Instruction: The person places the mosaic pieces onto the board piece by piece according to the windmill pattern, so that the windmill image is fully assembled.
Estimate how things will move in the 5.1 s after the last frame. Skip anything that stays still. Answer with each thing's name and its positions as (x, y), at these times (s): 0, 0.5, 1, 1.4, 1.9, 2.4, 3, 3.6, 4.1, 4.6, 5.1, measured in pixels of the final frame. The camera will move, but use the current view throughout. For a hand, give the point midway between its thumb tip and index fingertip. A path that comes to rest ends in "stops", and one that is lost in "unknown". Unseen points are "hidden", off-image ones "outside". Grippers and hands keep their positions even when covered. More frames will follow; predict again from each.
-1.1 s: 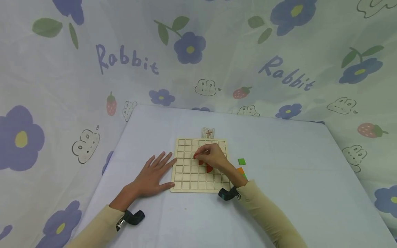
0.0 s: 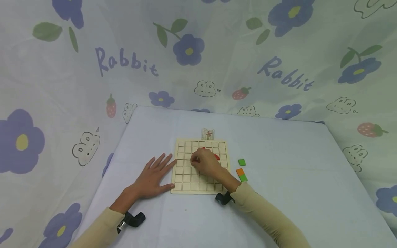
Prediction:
orange square mosaic piece: (240, 172) (240, 172) (242, 174) (243, 176) (245, 179) (241, 175) (226, 163) (235, 168) (242, 171) stops
right hand: (187, 164) (199, 164) (224, 164) (233, 174) (240, 182) (237, 177) (222, 164) (238, 170) (244, 166) (240, 169) (236, 165)

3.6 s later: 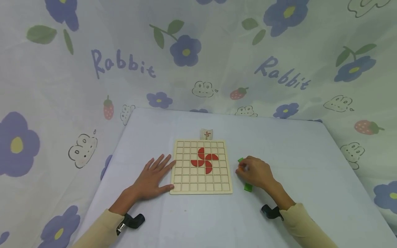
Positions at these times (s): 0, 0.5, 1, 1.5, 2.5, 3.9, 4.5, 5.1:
green square mosaic piece: (240, 161) (241, 162) (239, 162) (238, 161) (203, 172) stops
right hand: (237, 170) (243, 166) (238, 169) (234, 165) (200, 175) (198, 175) (218, 179) (237, 190)

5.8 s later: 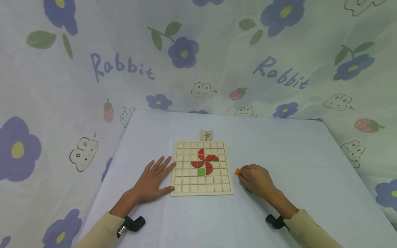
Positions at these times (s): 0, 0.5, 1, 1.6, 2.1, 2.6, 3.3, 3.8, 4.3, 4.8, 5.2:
orange square mosaic piece: (238, 172) (226, 171) (202, 179) stops
green square mosaic piece: (248, 190) (248, 190) (248, 190) (248, 190) (248, 190) (248, 190) (248, 190) (249, 188) (249, 186) (238, 183) (218, 183)
right hand: (236, 178) (224, 176) (201, 184) (199, 184) (199, 187) (206, 187) (233, 189) (245, 192) (244, 191) (235, 189) (215, 188)

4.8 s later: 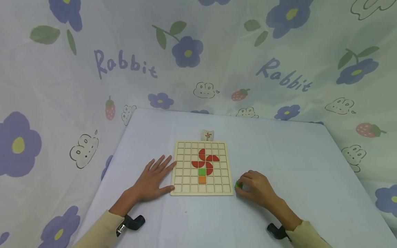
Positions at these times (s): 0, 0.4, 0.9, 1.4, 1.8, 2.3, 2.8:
green square mosaic piece: (239, 185) (219, 184) (203, 189) stops
right hand: (235, 190) (216, 189) (198, 193) stops

